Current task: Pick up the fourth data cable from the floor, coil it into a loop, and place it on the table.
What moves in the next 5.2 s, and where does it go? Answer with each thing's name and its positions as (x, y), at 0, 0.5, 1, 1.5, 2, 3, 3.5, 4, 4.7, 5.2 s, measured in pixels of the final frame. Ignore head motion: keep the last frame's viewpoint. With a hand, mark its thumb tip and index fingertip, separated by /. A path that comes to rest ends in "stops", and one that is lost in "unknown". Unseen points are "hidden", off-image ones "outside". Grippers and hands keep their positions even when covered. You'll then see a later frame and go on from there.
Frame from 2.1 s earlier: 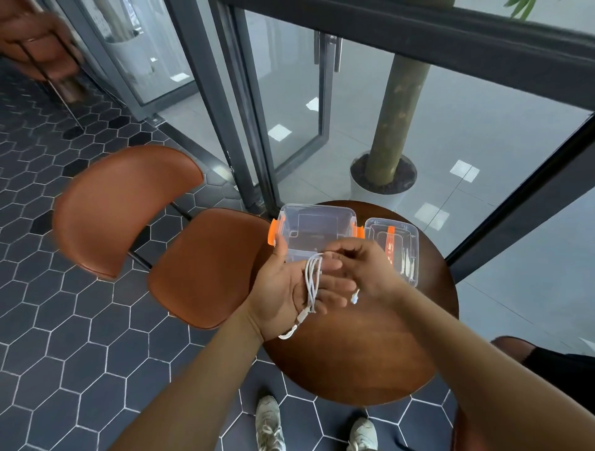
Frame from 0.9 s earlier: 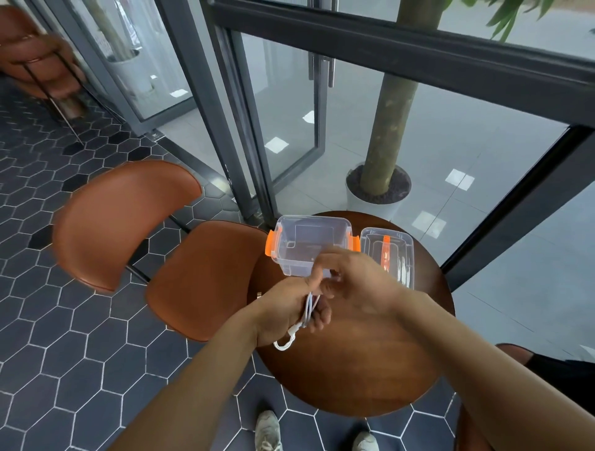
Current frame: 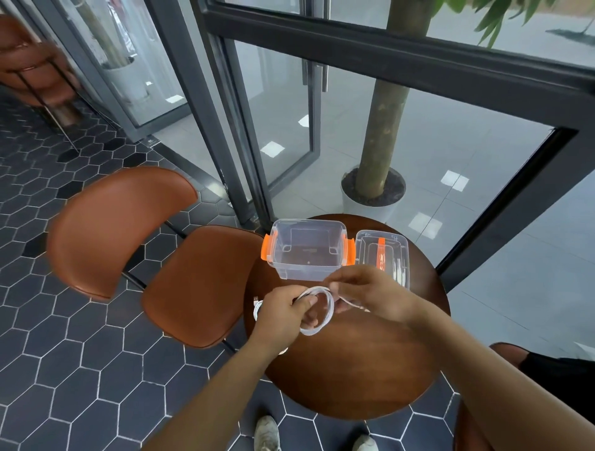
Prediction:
large white data cable: (315, 311) (318, 302) (316, 294) (317, 295) (300, 305) (317, 307) (319, 308) (320, 304) (325, 311) (327, 313)
left hand: (311, 295)/(319, 307) (314, 285)/(318, 301) (309, 278)/(316, 286) (307, 278)/(312, 288) (291, 289)/(299, 290) (307, 293)/(314, 290) (308, 292)/(316, 288) (309, 291)/(313, 284) (315, 296)/(318, 289) (319, 297)/(323, 291)
right hand: (332, 284)/(323, 289) (340, 300)/(334, 299) (324, 302)/(320, 293) (312, 294)/(305, 292) (331, 307)/(325, 310) (328, 310)/(316, 300) (326, 318)/(315, 308) (324, 309)/(321, 304) (331, 323)/(330, 313) (332, 327)/(320, 317)

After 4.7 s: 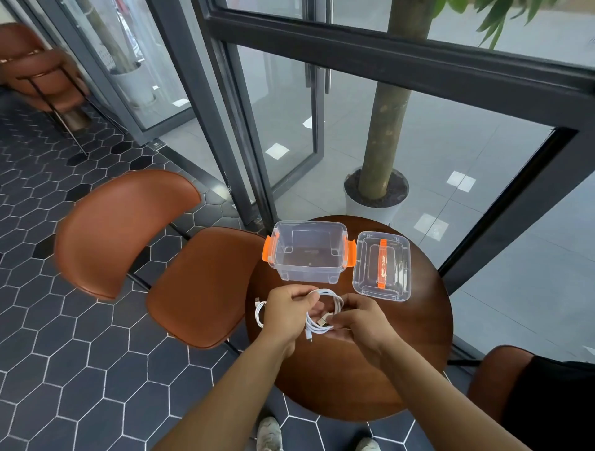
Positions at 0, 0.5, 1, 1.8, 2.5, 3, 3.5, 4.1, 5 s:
large white data cable: (324, 312) (325, 314) (325, 307) (330, 297) (337, 303) (334, 294) (333, 298) (338, 297) (330, 306)
left hand: (314, 297)/(317, 290) (318, 298)/(322, 292) (317, 295)/(320, 286) (320, 301)/(323, 296) (326, 300)/(331, 297) (323, 297)/(327, 293) (321, 299)/(324, 294) (326, 298)/(332, 293) (320, 304)/(322, 302)
right hand: (329, 324)/(329, 314) (330, 328)/(318, 318) (328, 316)/(320, 312) (332, 304)/(333, 302) (339, 321)/(329, 303) (338, 291)/(337, 290) (335, 307)/(336, 299) (341, 301)/(345, 293) (336, 307)/(336, 300)

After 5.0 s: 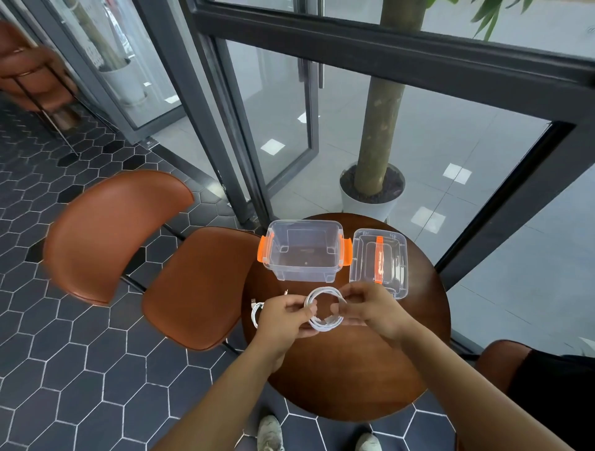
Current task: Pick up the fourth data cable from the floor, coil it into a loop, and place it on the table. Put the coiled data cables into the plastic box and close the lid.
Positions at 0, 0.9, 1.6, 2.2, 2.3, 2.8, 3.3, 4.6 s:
large white data cable: (325, 309) (324, 309) (324, 310) (314, 300) (314, 298) (315, 299) (323, 286) (317, 265)
off-white coiled data cable: (283, 343) (283, 343) (283, 343) (276, 333) (276, 333) (279, 335) (280, 307) (302, 258)
left hand: (315, 306)/(318, 304) (298, 293)/(309, 302) (276, 346)/(280, 349) (275, 342)/(262, 345) (273, 342)/(264, 345) (273, 351)/(275, 355) (272, 315)/(274, 317) (290, 242)/(296, 245)
right hand: (331, 310)/(332, 303) (335, 302)/(331, 306) (335, 304)/(333, 306) (319, 290)/(318, 293) (319, 289)/(318, 291) (321, 290)/(319, 292) (332, 281)/(331, 284) (323, 245)/(323, 248)

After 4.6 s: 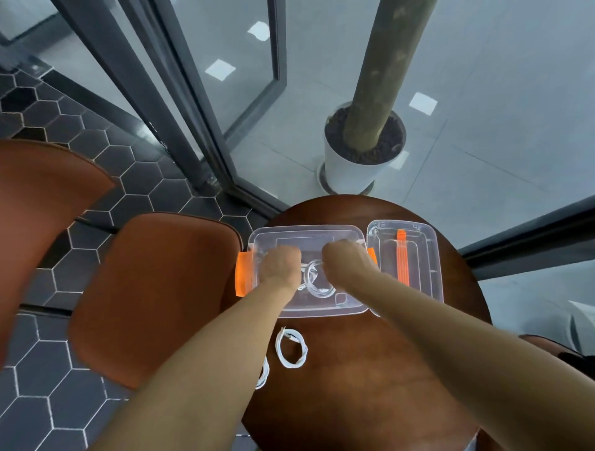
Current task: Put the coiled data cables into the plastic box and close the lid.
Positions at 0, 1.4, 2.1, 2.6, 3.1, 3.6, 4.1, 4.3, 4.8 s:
small white coiled data cable: (261, 372) (261, 372) (261, 372) (253, 365) (251, 369) (236, 343) (275, 291) (284, 275) (295, 280)
small white coiled data cable: (291, 348) (291, 348) (291, 348) (289, 351) (290, 352) (290, 349) (324, 286) (324, 276) (319, 283)
left hand: (284, 258)/(291, 257) (288, 277)/(289, 259) (240, 364)/(236, 352) (240, 359)/(229, 358) (232, 373)/(233, 373) (217, 341)/(216, 339) (258, 273)/(257, 271) (271, 259)/(272, 252) (277, 261)/(285, 255)
right hand: (337, 263)/(334, 265) (330, 273)/(322, 261) (314, 352)/(308, 348) (295, 345)/(308, 339) (304, 345)/(308, 347) (297, 335)/(303, 334) (330, 282)/(335, 275) (336, 263)/(338, 260) (332, 263)/(328, 262)

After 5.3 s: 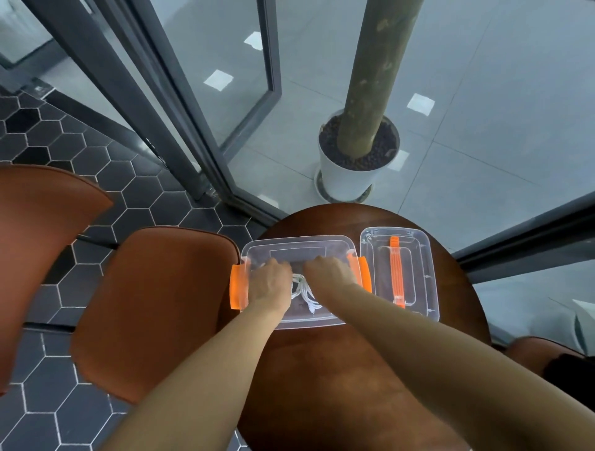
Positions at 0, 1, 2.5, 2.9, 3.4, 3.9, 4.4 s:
small white coiled data cable: (296, 286) (275, 294) stops
clear plastic lid with orange handle: (398, 272) (398, 272) (387, 262) (306, 280) (301, 272) (303, 278) (301, 279)
left hand: (279, 273)/(282, 264) (416, 320)/(412, 297) (364, 287)/(373, 285) (242, 295)/(253, 279) (242, 267)/(242, 263) (246, 277)/(240, 265) (248, 277)/(248, 286)
right hand: (320, 277)/(314, 275) (441, 315)/(444, 319) (456, 244)/(451, 235) (362, 268)/(367, 286) (351, 266)/(355, 269) (346, 274)/(359, 269) (348, 275)/(360, 285)

